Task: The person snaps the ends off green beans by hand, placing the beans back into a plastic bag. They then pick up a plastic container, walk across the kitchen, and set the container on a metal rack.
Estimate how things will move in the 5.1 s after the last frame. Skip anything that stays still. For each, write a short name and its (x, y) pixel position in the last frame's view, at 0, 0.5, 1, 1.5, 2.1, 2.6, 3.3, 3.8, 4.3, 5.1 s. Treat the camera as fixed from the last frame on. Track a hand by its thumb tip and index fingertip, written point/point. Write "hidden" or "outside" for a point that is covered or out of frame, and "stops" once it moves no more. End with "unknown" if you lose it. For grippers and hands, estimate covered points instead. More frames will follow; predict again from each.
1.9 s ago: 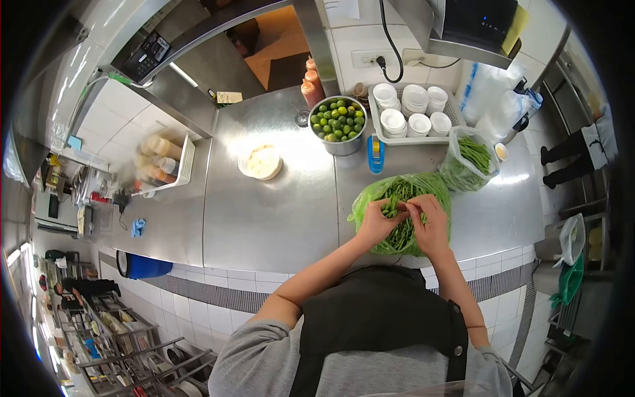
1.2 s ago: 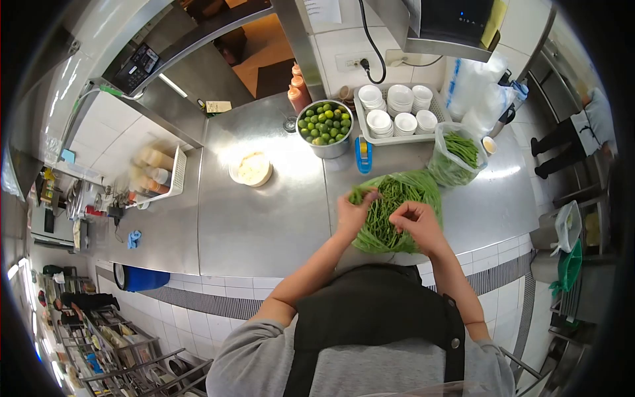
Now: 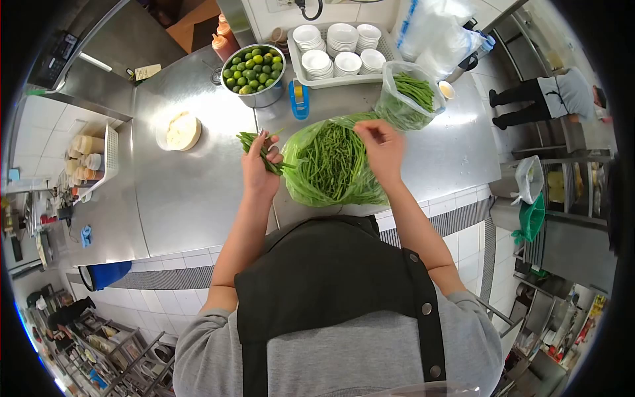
bunch of green beans: (261, 152) (282, 156) (310, 156) (281, 147) (280, 153) (282, 156) (307, 154) (312, 160) (283, 150) (278, 153)
left hand: (260, 132)/(266, 137) (298, 149)/(304, 147) (332, 162)/(328, 158) (289, 131)/(299, 129) (281, 133)/(287, 140) (290, 138)/(299, 145) (330, 155)/(327, 153) (336, 167)/(331, 163) (294, 132)/(297, 134) (286, 137)/(288, 138)
right hand: (360, 129)/(359, 128) (331, 148)/(338, 149) (336, 146)/(339, 151) (333, 155)/(344, 171) (330, 146)/(331, 158) (327, 163)/(336, 162) (343, 158)/(346, 155) (334, 151)/(337, 155) (338, 155)/(328, 154) (313, 191)/(314, 192)

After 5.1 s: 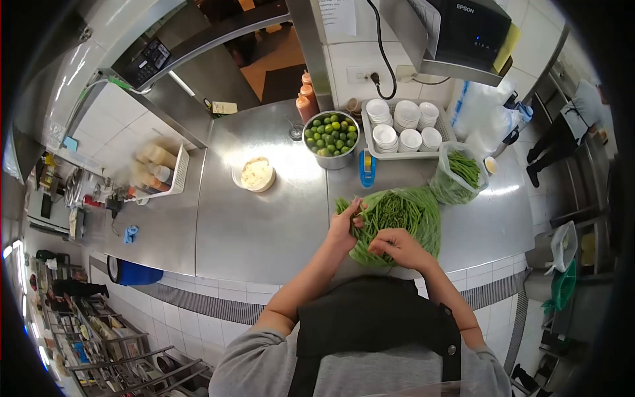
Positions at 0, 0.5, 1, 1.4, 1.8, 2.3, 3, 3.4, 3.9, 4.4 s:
bunch of green beans: (348, 213) (369, 251) (373, 270) (366, 264) (364, 244) (373, 216) (373, 235) (354, 214) (355, 222) (350, 218)
left hand: (357, 200)/(358, 202) (382, 222)/(379, 234) (394, 256)/(397, 260) (392, 244)/(396, 251) (387, 225)/(390, 230) (397, 219)/(395, 217) (395, 232)/(393, 234) (364, 200)/(368, 203) (361, 204)/(361, 215) (358, 206)/(364, 210)
right hand: (376, 249)/(375, 250) (398, 239)/(398, 231) (415, 242)/(415, 229) (418, 238)/(420, 229) (409, 225)/(419, 219) (385, 240)/(401, 230) (404, 215)/(409, 218) (388, 231)/(384, 238) (377, 247)/(379, 245) (415, 217)/(416, 214)

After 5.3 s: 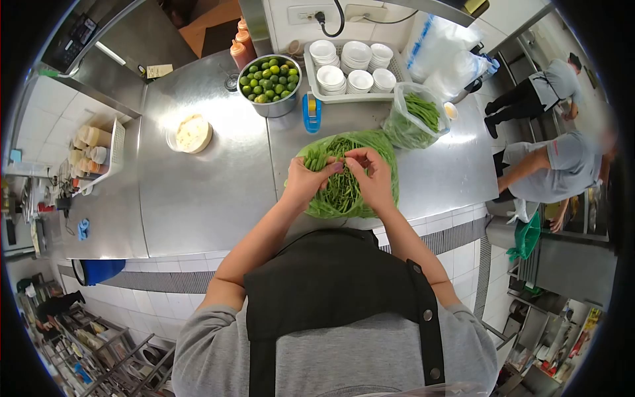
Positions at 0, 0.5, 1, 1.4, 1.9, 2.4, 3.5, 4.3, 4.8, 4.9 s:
bunch of green beans: (315, 161) (307, 159) (293, 155) (295, 164) (298, 165) (315, 151) (312, 194) (321, 176) stops
left hand: (340, 165)/(336, 162) (332, 159)/(330, 155) (311, 143)/(311, 139) (299, 145)/(303, 154) (310, 154)/(314, 151) (337, 151)/(334, 150) (326, 170)/(323, 179) (336, 172)/(342, 172) (338, 171)/(341, 170) (338, 175)/(342, 175)
right hand: (347, 161)/(350, 159) (353, 163)/(349, 160) (338, 170)/(337, 169) (372, 150)/(372, 150) (327, 151)/(332, 150) (337, 142)/(339, 144) (368, 163)/(366, 152) (370, 159)/(369, 157) (351, 166)/(351, 161) (348, 166)/(349, 162)

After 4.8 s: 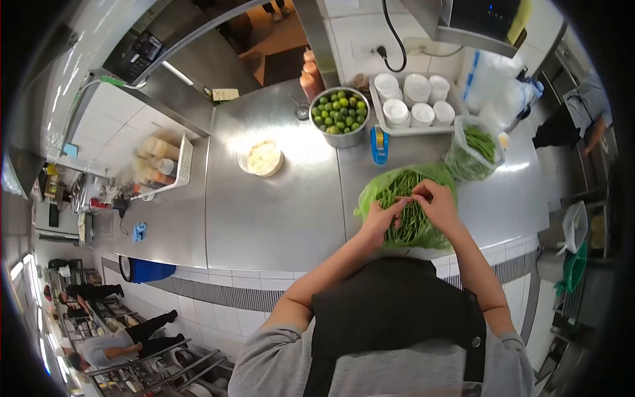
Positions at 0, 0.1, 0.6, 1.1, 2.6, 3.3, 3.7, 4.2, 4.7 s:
bunch of green beans: (385, 208) (387, 210) (392, 203) (373, 172) (412, 191) (351, 167) (367, 163) (287, 205) (261, 177)
left hand: (405, 202)/(407, 201) (405, 206)/(407, 206) (410, 205)/(410, 206) (388, 161)/(391, 161) (410, 165)/(418, 166) (347, 141)/(353, 148) (363, 137)/(369, 146) (282, 185)/(286, 187) (257, 162)/(260, 168)
right hand: (417, 197)/(416, 193) (414, 198)/(416, 194) (415, 190)/(420, 192) (423, 186)/(406, 194) (433, 220)/(431, 217) (519, 207)/(516, 209) (522, 198)/(517, 204) (461, 207)/(459, 197) (445, 240)/(445, 230)

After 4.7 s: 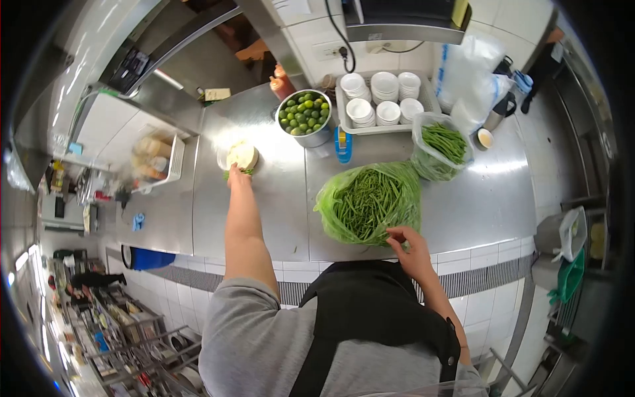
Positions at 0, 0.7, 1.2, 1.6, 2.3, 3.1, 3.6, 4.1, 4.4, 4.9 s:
round clear plastic container of pale food: (239, 157) (281, 184) (518, 195) (546, 172) (566, 133) (579, 96) (563, 62) (556, 45) (554, 41) (541, 25)
bunch of green beans: (238, 174) (276, 222) (496, 224) (532, 187) (561, 146) (577, 107) (561, 68) (555, 50) (554, 47) (540, 28)
left hand: (234, 160)/(237, 166) (275, 206)/(272, 211) (503, 209)/(499, 212) (537, 180)/(534, 179) (562, 140)/(561, 141) (578, 104)/(577, 102) (562, 65)/(561, 64) (556, 48)/(554, 46) (553, 44)/(552, 42) (540, 27)/(539, 26)
right hand: (390, 241)/(390, 231) (478, 280)/(479, 273) (536, 296)/(537, 289) (537, 277)/(537, 273) (539, 304)/(537, 304) (567, 191)/(564, 190) (578, 169)/(577, 169) (579, 141)/(578, 143) (571, 82)/(570, 83) (549, 33)/(544, 34)

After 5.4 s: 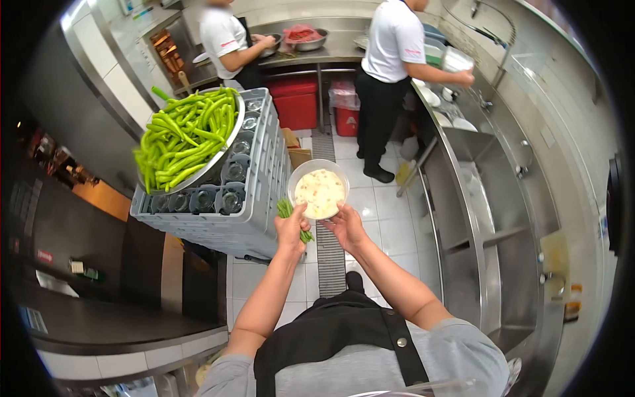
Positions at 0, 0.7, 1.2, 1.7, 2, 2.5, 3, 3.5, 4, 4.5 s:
round clear plastic container of pale food: (319, 190) (323, 75) (338, 83) (403, 130) (461, 169) (542, 188) (608, 159) (593, 186) (595, 188) hidden
bunch of green beans: (295, 221) hidden hidden (304, 296) (296, 309) (301, 237) (345, 257) (338, 270) (361, 267) (371, 274)
left hand: (304, 205)/(298, 208) (305, 337)/(304, 344) (320, 336)/(319, 343) (313, 288)/(310, 296) (306, 310)/(298, 314) (310, 237)/(306, 240) (354, 253)/(351, 256) (346, 268)/(344, 274) (370, 265)/(366, 269) (374, 260)/(373, 269)
right hand: (339, 203)/(329, 198) (338, 72)/(326, 85) (357, 83)/(341, 96) (428, 133)/(408, 140) (480, 180)/(465, 182) (558, 206)/(544, 197) unknown

